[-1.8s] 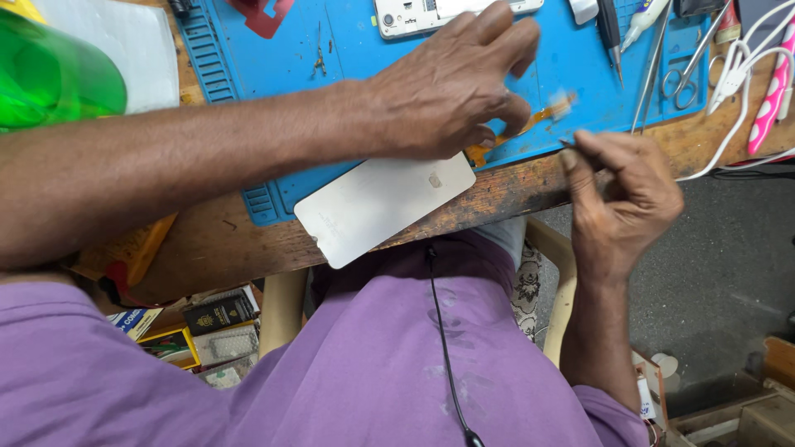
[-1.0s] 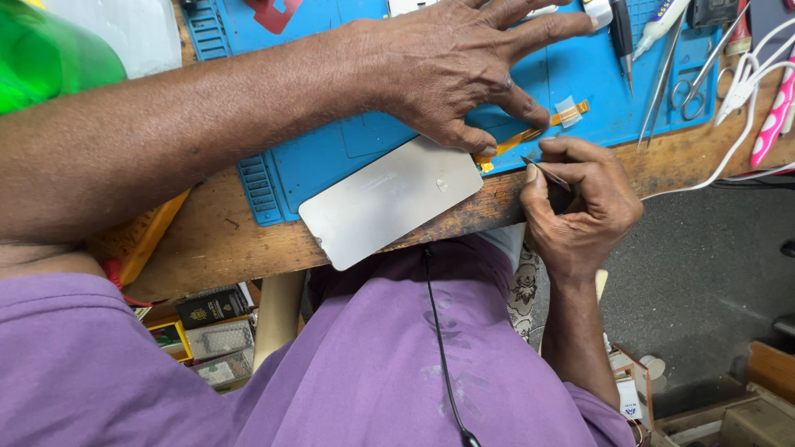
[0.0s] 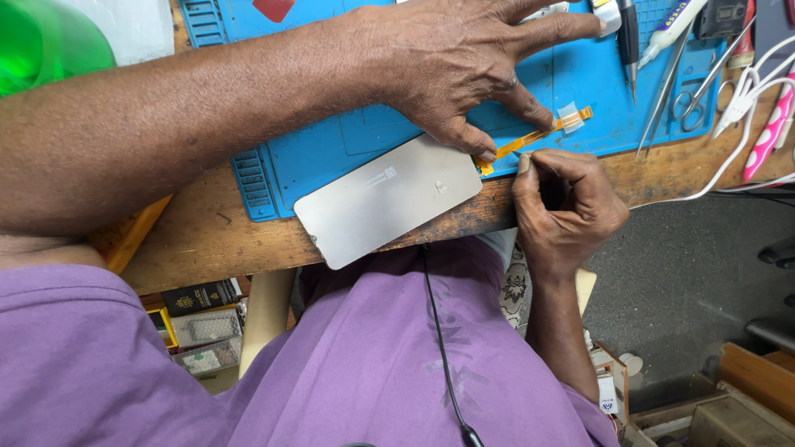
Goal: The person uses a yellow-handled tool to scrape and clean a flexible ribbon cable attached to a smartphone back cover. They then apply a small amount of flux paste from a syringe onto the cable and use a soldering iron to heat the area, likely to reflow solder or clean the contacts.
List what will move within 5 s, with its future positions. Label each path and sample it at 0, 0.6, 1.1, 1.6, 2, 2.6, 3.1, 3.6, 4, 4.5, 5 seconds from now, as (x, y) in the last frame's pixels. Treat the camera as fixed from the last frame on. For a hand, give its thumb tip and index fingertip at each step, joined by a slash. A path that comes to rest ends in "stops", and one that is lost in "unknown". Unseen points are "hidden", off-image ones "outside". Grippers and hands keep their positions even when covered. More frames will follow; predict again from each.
left hand: (474, 159)/(542, 127) (469, 150)/(539, 123) (472, 150)/(538, 121) (477, 152)/(537, 121) (475, 149)/(537, 120) stops

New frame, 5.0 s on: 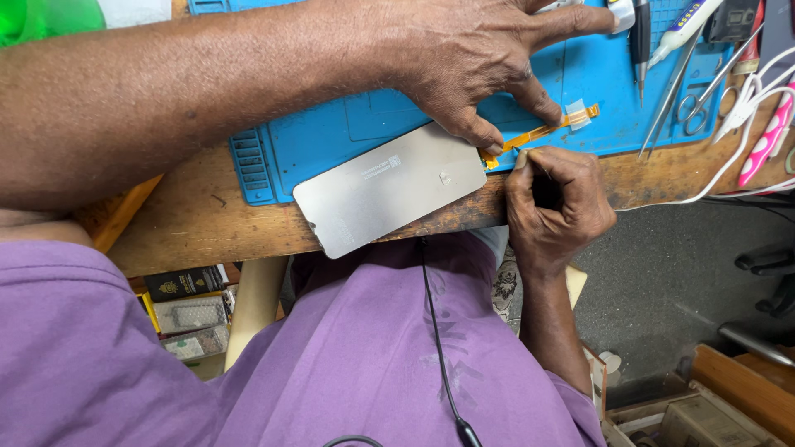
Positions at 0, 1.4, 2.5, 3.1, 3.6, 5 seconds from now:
small metal scraper blade: (517, 150) (513, 148) (520, 148) (515, 151) (517, 149) (630, 187)
left hand: (483, 145)/(548, 124) (483, 144)/(545, 122) (484, 147)/(546, 121) (484, 146)/(551, 124) (484, 145)/(549, 123) (513, 179)/(580, 148)
right hand: (521, 155)/(535, 158) (517, 153)/(531, 156) (521, 153)/(537, 154) (518, 155)/(534, 158) (519, 154)/(535, 155) (641, 203)/(687, 190)

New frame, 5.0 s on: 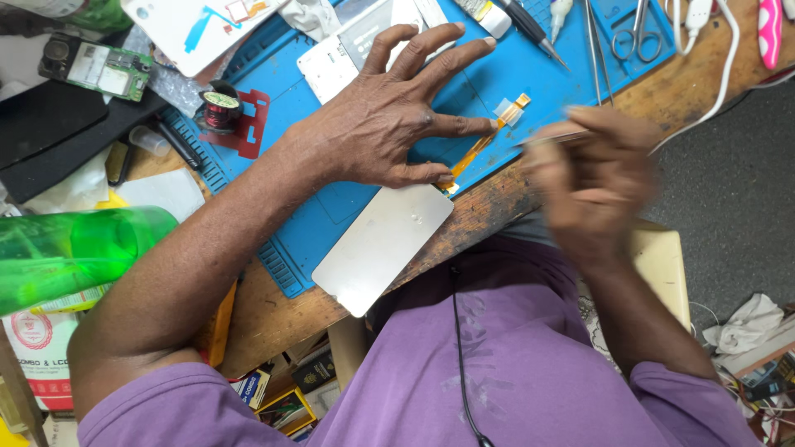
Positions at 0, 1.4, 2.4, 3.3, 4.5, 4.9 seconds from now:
small metal scraper blade: (532, 144) hidden (504, 161) (471, 173) stops
left hand: (448, 186)/(488, 131) (456, 178)/(510, 125) (442, 192)/(487, 141) stops
right hand: (551, 151)/(580, 119) outside (510, 168)/(510, 148) (473, 182)/(479, 165) stops

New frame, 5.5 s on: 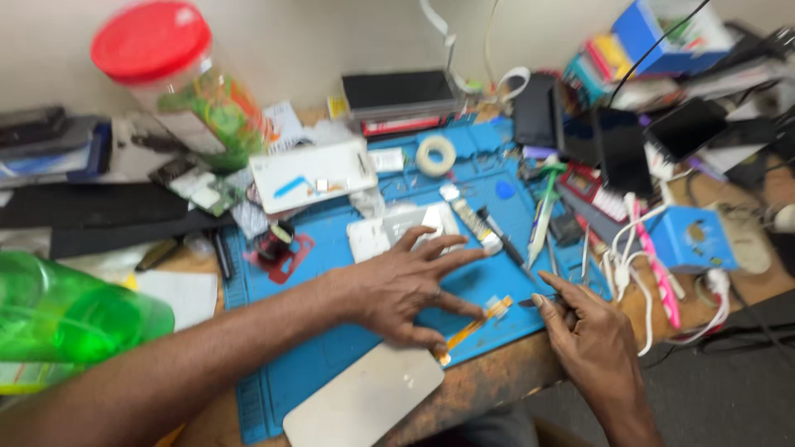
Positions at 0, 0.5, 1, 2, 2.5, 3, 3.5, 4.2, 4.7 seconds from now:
small metal scraper blade: (530, 303) (533, 296) (533, 296) (533, 296) (533, 296) (524, 296) (528, 298) (502, 338) (468, 339)
flux syringe with green plunger: (544, 214) (535, 215) (554, 308) (556, 210) stops
right hand: (541, 297)/(544, 271) (523, 212)/(553, 174) (546, 316)/(637, 285) (559, 256)/(550, 239) (550, 224)/(552, 206) (524, 301)/(514, 287) (533, 308)/(523, 290) (509, 345)/(502, 327) (470, 341)/(470, 326)

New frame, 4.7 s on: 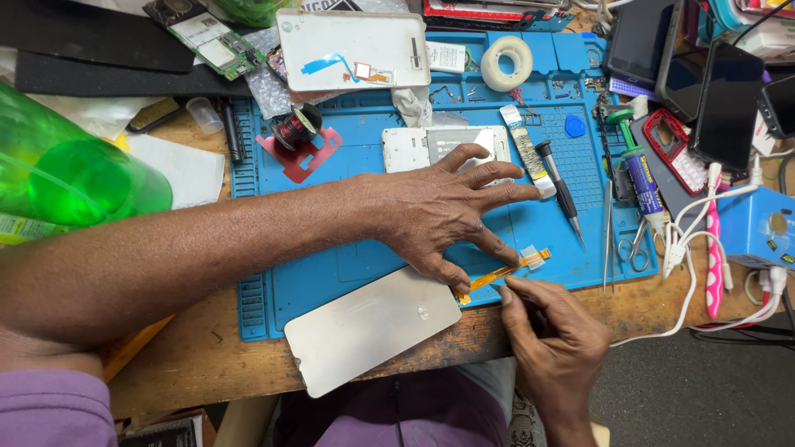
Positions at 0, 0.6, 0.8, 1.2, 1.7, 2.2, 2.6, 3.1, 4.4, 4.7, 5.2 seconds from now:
small metal scraper blade: (499, 288) (487, 285) (485, 284) (484, 285) stops
right hand: (506, 292)/(511, 277) (491, 289)/(499, 276) (490, 290)/(496, 276) (488, 292)/(494, 278) stops

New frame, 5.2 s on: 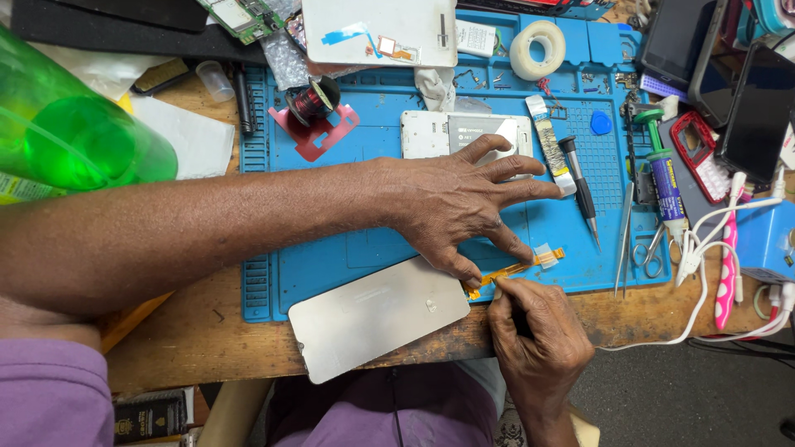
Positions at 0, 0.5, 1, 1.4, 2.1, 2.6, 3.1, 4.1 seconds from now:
small metal scraper blade: (496, 284) (496, 283) (496, 283) (494, 284) (531, 284) (500, 281) (496, 283) (491, 284)
right hand: (498, 291)/(506, 278) (497, 290)/(505, 276) (497, 289)/(507, 276) (498, 290)/(506, 276) (536, 290)/(541, 274) (503, 288)/(511, 277) (498, 290)/(507, 279) (494, 289)/(504, 278)

